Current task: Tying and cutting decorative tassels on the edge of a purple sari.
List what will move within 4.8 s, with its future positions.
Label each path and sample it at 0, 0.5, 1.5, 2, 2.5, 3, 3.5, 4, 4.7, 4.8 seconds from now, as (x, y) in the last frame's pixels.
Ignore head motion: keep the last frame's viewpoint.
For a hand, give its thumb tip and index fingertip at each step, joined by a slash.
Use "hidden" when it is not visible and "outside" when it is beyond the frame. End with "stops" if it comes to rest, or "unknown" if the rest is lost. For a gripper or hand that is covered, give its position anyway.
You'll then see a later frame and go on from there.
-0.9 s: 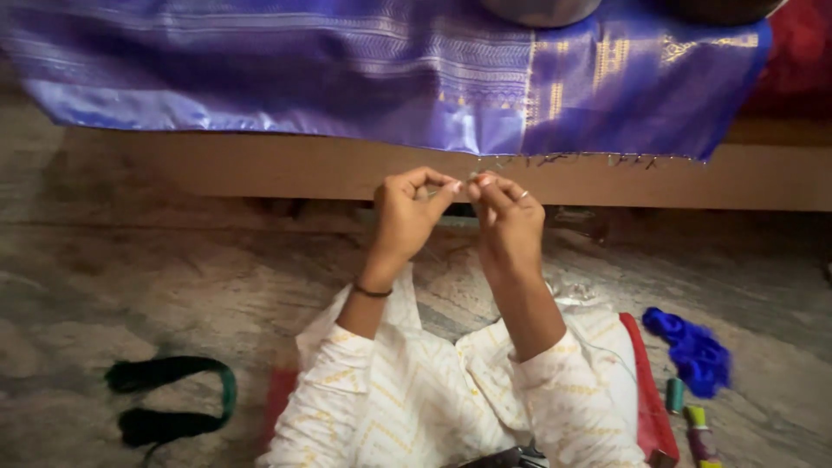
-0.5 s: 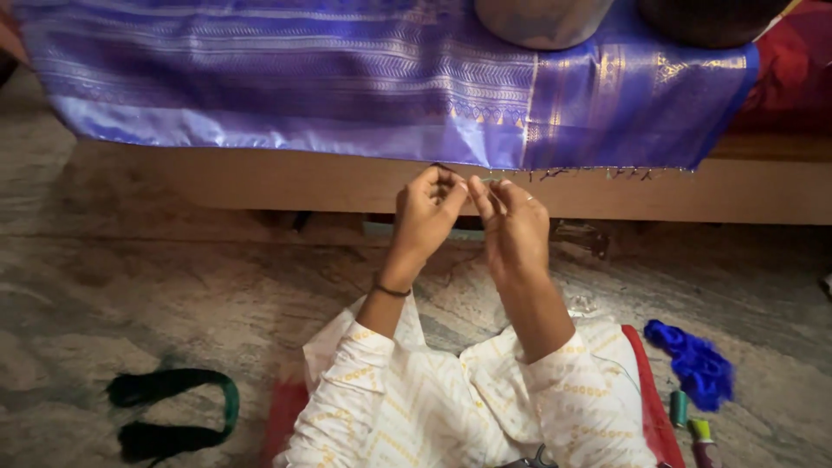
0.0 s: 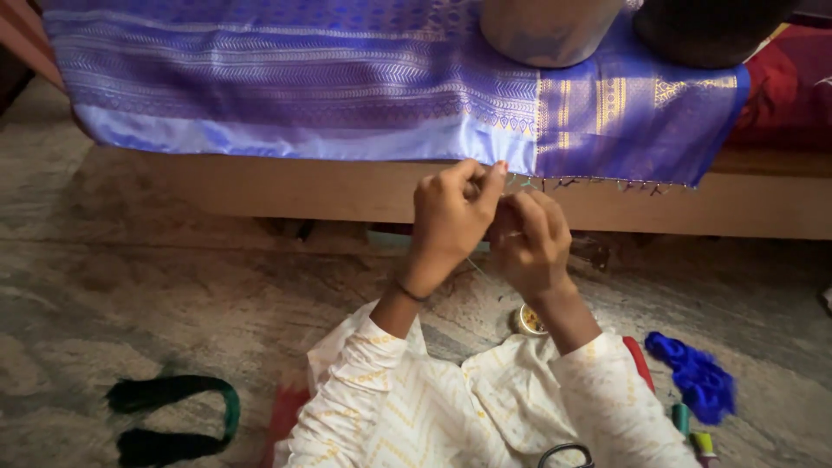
black-handled scissors: (559, 459) (559, 459) (559, 459) (559, 459) (559, 459) (559, 459) (559, 459) outside (610, 378) (633, 325)
thin green thread strand: (504, 190) (510, 184) (501, 194) (496, 189) (489, 200) (495, 202) (487, 203) (474, 242) (480, 190) (481, 189)
left hand: (501, 165)/(489, 187) (503, 169)/(504, 173) (492, 193)/(494, 186) (489, 183)/(490, 179) (469, 200)/(463, 203) (484, 208)/(481, 211) (474, 208)/(472, 208) (479, 193)/(482, 191) stops
right hand: (500, 199)/(505, 198) (515, 189)/(514, 183) (511, 185)/(508, 187) (504, 190)/(508, 180) (504, 204)/(503, 204) (505, 192)/(504, 196) (503, 201)/(503, 203) outside/(537, 451) (616, 421)/(605, 385) (613, 370)/(626, 358)

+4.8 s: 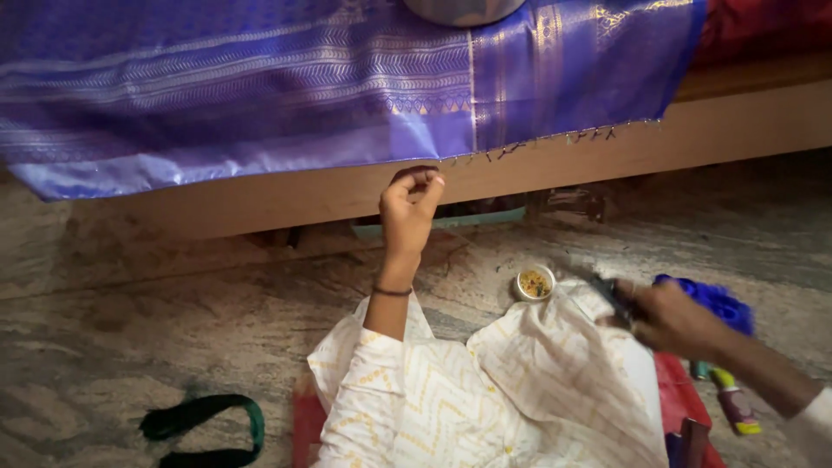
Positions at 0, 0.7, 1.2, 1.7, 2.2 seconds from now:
black-handled scissors: (601, 286) (546, 214) (586, 302) (512, 461) (525, 460)
thin green thread strand: (438, 174) (440, 223) (435, 241) (441, 242) (462, 227)
left hand: (438, 178)/(439, 177) (439, 183)/(439, 181) (436, 175)/(426, 201) (456, 168)/(453, 163) (451, 160)/(446, 157)
right hand: (604, 330)/(617, 316) (568, 271)/(604, 262) (589, 345)/(614, 333) outside/(565, 467) outside/(569, 462)

